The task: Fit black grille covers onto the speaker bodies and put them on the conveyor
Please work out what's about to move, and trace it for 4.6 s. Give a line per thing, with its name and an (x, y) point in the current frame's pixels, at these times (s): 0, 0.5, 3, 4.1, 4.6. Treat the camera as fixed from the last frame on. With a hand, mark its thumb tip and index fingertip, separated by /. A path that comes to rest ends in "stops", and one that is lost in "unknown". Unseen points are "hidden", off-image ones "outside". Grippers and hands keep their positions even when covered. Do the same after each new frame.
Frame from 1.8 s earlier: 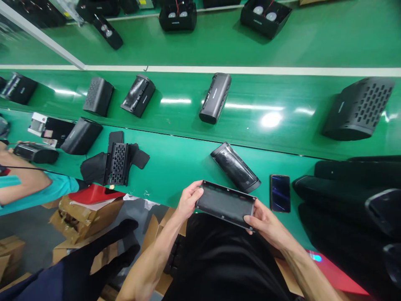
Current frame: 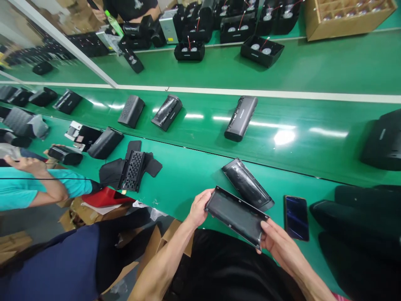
black perforated grille cover: (237, 217) (235, 210) (230, 207) (233, 208) (243, 223)
black speaker body: (248, 184) (248, 184) (254, 208) (247, 201) (253, 209)
left hand: (212, 192)/(218, 191) (195, 193)/(218, 192) (214, 188)/(242, 192) (222, 185)/(238, 185) (221, 199)/(219, 179)
right hand: (261, 221)/(258, 227) (256, 220)/(251, 227) (242, 179)/(243, 170) (240, 188)/(250, 172) (262, 228)/(276, 207)

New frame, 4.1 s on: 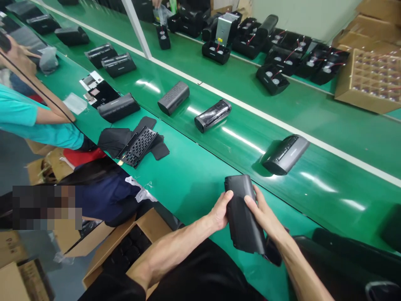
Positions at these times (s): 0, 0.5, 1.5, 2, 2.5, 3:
black perforated grille cover: (231, 216) (244, 233) (235, 235) (255, 226) (243, 259) (241, 251)
black speaker body: (246, 213) (253, 223) (233, 231) (260, 220) (243, 247) (239, 243)
left hand: (229, 191)/(241, 196) (227, 203)/(225, 184) unknown
right hand: (246, 200)/(254, 189) (256, 242)/(270, 227) (254, 232)/(249, 228) (242, 237)/(267, 211) (250, 272)/(258, 241) (251, 249)/(247, 242)

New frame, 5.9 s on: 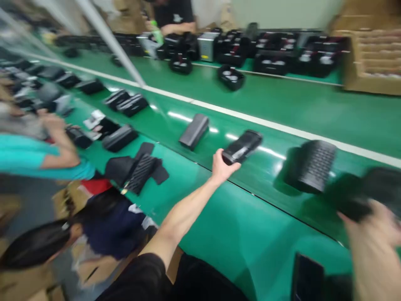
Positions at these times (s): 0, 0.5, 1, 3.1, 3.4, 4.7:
black speaker body with glossy open side: (242, 147) (170, 291) outside outside hidden hidden
black perforated grille cover: (140, 173) (140, 173) (140, 173) (140, 173) (139, 176) (208, 220)
left hand: (238, 167)/(223, 151) outside/(156, 288) outside unknown

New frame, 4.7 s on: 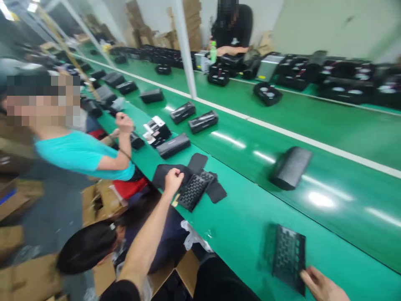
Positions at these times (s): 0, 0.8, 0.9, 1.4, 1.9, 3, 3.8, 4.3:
black perforated grille cover: (289, 258) (313, 285) (317, 292) stops
thin black mesh sheet: (172, 176) (350, 265) (390, 293) (356, 273) (330, 252) outside outside (337, 298)
thin black mesh sheet: (172, 176) (354, 267) (393, 294) (359, 274) (332, 253) (329, 250) (355, 258) (355, 258)
left hand: (181, 175)/(180, 175) (355, 265)/(329, 251) (399, 287)/(359, 266) (346, 255)/(331, 247) (312, 235)/(306, 239) (305, 231)/(299, 231) (353, 287)/(330, 272) (336, 287)/(332, 289)
right hand: (302, 273)/(310, 287) (330, 284)/(332, 287) (351, 292)/(346, 289) (373, 283)/(366, 278) (314, 242)/(313, 248) outside outside outside/(338, 289)

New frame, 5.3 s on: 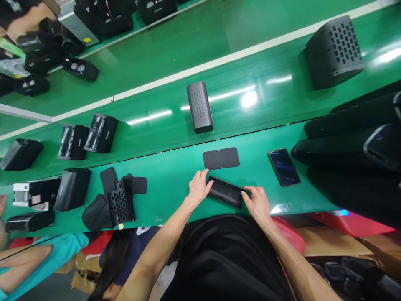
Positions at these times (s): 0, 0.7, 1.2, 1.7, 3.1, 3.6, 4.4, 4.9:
black perforated grille cover: (226, 193) (230, 195) (229, 198) (230, 198) (229, 197) (230, 194) (227, 183) (195, 176)
thin black mesh sheet: (226, 192) (230, 196) (229, 198) (229, 198) (229, 197) (229, 195) (225, 184) (191, 176)
left hand: (212, 181)/(210, 174) (211, 184)/(207, 184) (209, 185)/(206, 184) (209, 188)/(206, 184) (205, 194)/(205, 181) (205, 193)/(206, 179) (191, 187)/(204, 172) (177, 186)/(193, 162)
right hand: (243, 192)/(244, 189) (249, 190)/(249, 187) (249, 192)/(248, 188) (249, 191)/(248, 188) (249, 193)/(248, 185) (250, 189)/(251, 186) (249, 182)/(252, 177) (232, 121)/(249, 106)

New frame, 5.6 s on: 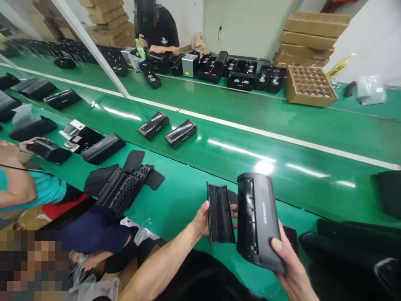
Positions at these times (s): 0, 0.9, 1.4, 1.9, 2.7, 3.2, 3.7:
black speaker body: (259, 221) (231, 242) (233, 236) (241, 247) (240, 249) (229, 245) (237, 260)
black perforated grille cover: (220, 214) (223, 234) (226, 234) (235, 254) (238, 249) (222, 257) (227, 280)
left hand: (208, 201)/(233, 206) (224, 223)/(237, 221) (229, 222)/(238, 213) (219, 219)/(218, 199) (211, 211)/(214, 204) (227, 255)/(237, 221) (207, 252)/(206, 224)
right hand: (276, 234)/(269, 212) (240, 249)/(259, 221) (244, 248)/(257, 218) (256, 265)/(267, 242) (264, 259)/(253, 252) (263, 255)/(255, 228) (257, 286)/(257, 255)

